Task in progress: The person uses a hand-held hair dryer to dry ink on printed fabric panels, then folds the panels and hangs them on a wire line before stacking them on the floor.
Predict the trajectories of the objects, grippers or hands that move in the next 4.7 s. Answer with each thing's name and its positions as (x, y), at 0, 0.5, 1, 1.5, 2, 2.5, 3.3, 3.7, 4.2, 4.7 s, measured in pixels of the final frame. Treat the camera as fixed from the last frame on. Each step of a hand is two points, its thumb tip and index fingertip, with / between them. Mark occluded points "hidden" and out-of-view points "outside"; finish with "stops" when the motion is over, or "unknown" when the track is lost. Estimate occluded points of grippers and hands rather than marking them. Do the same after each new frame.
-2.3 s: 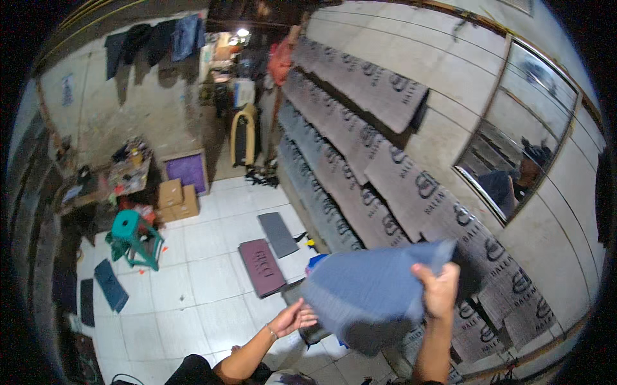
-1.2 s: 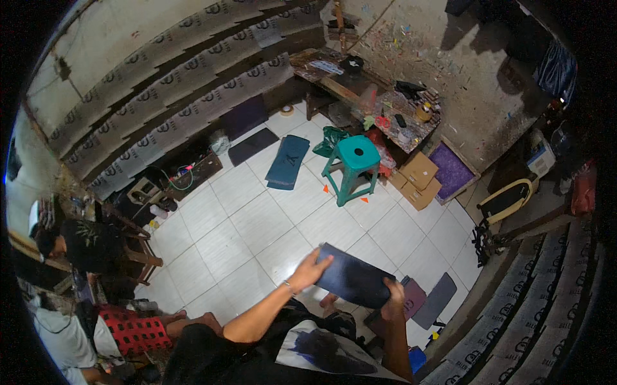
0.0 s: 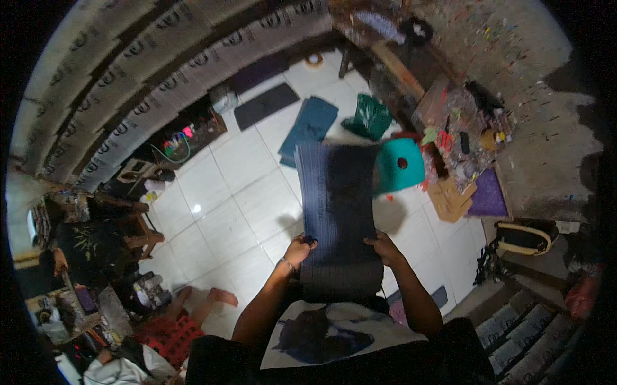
stack of blue-grey printed fabric panels: (339, 219) (334, 213) (317, 177) (286, 172) (308, 137) stops
left hand: (316, 244)/(317, 239) (312, 233)/(309, 228) (296, 195)/(296, 194) (264, 198)/(266, 198) (288, 141)/(286, 138) (287, 163)/(281, 162) (297, 147)/(286, 139) stops
right hand: (364, 239)/(363, 229) (356, 223)/(355, 223) (336, 193)/(336, 197) (295, 192)/(296, 198) (313, 153)/(319, 151) (316, 166)/(320, 165) (311, 137)/(316, 129) (314, 137)/(317, 128) (321, 140)/(323, 131) (321, 144)/(326, 144)

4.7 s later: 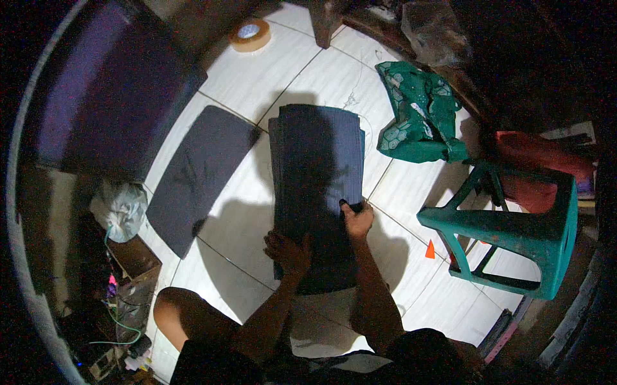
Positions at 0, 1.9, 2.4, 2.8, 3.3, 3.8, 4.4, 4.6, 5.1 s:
stack of blue-grey printed fabric panels: (320, 195) (270, 211) (257, 199) (266, 196) (265, 198) (280, 194) (281, 193) (292, 196) (309, 206)
left hand: (308, 236)/(274, 229) (214, 238)/(213, 222) (211, 232)/(195, 210) (217, 221)/(201, 199) (219, 226)/(207, 205) (226, 223)/(219, 211) (234, 227)/(231, 210) (246, 235)/(241, 216) (289, 241)/(287, 229)
right hand: (345, 206)/(357, 201) (328, 202)/(323, 188) (309, 202)/(308, 187) (318, 200)/(313, 181) (326, 198)/(321, 173) (333, 194)/(336, 174) (333, 189)/(333, 164) (336, 159)/(330, 135) (336, 224)/(344, 216)

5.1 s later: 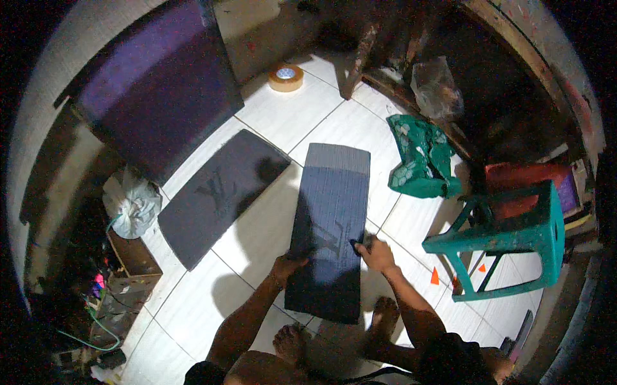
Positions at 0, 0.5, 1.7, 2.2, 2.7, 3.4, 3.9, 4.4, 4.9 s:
stack of blue-grey printed fabric panels: (330, 233) (334, 242) (322, 260) (323, 277) (428, 249) (400, 278) (393, 293) (397, 336) (421, 315)
left hand: (310, 261)/(307, 253) (313, 264)/(312, 260) (332, 299)/(322, 281) (327, 318)/(323, 303) (385, 317)/(375, 283) (370, 334)/(357, 286) (369, 331)/(353, 280) (383, 326)/(369, 278) (344, 291)/(338, 273)
right hand: (357, 246)/(363, 242) (353, 267)/(349, 264) (318, 314)/(331, 291) (339, 269)/(331, 266) (396, 314)/(417, 280) unknown

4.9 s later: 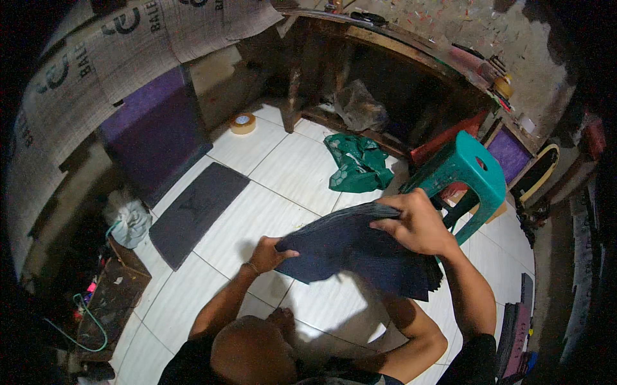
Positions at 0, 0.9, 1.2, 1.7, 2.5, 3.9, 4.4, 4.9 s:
stack of blue-grey printed fabric panels: (352, 245) (300, 267) (296, 268) (292, 275) (292, 255) (300, 268) (283, 264) (318, 255)
left hand: (294, 255)/(287, 244) (249, 252)/(254, 240) (251, 261)/(254, 247) (252, 263)/(249, 254) (274, 281)/(276, 282) (291, 294)/(286, 288) (286, 301)/(282, 295) (315, 310)/(301, 295)
right hand: (379, 228)/(376, 213) (349, 276)/(351, 271) (358, 281)/(361, 272) (380, 229)/(391, 231) (329, 214)/(332, 191) (312, 302)/(317, 290) (305, 296)/(302, 293) (320, 263)/(327, 250)

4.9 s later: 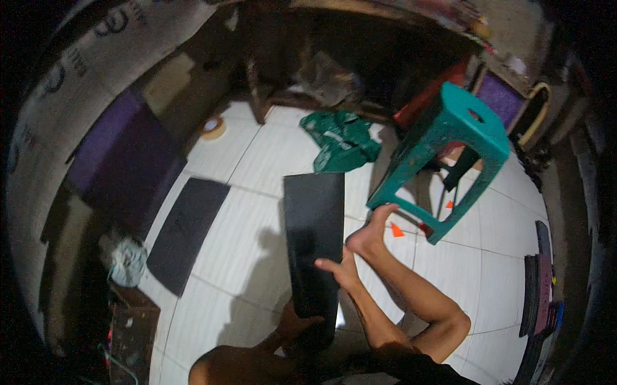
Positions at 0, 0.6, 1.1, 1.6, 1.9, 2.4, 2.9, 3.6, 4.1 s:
stack of blue-grey printed fabric panels: (314, 252) (272, 230) (295, 243) (313, 248) (373, 276) (345, 254) (296, 272) (302, 276) (306, 278)
left hand: (324, 310)/(307, 295) (294, 263)/(278, 238) (305, 254)/(295, 232) (313, 262)/(295, 232) (318, 272)/(306, 243) (278, 266)/(273, 258) (238, 272)/(237, 261) (244, 283)/(239, 273) (241, 289)/(241, 275)
right hand: (315, 263)/(321, 245) (344, 252)/(341, 220) (255, 221)/(271, 149) (328, 223)/(322, 203) (386, 252)/(384, 244) (408, 247)/(410, 238) (347, 276)/(350, 273) (345, 291)/(349, 283) (346, 290)/(352, 288)

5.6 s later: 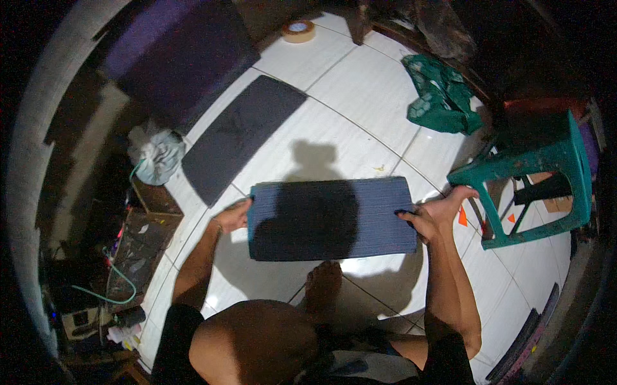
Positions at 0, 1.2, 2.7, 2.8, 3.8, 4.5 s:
stack of blue-grey printed fabric panels: (333, 218) (288, 190) (244, 133) (244, 133) (241, 140) (248, 141)
left hand: (254, 199)/(264, 203) (232, 210)/(221, 201) (197, 173)/(196, 174) (197, 173)/(196, 175) (203, 170)/(202, 176) (207, 166)/(209, 176)
right hand: (424, 201)/(418, 200) (367, 157)/(365, 144) (284, 92)/(284, 87) (283, 92)/(284, 87) (276, 86)/(297, 85) (296, 91)/(300, 93)

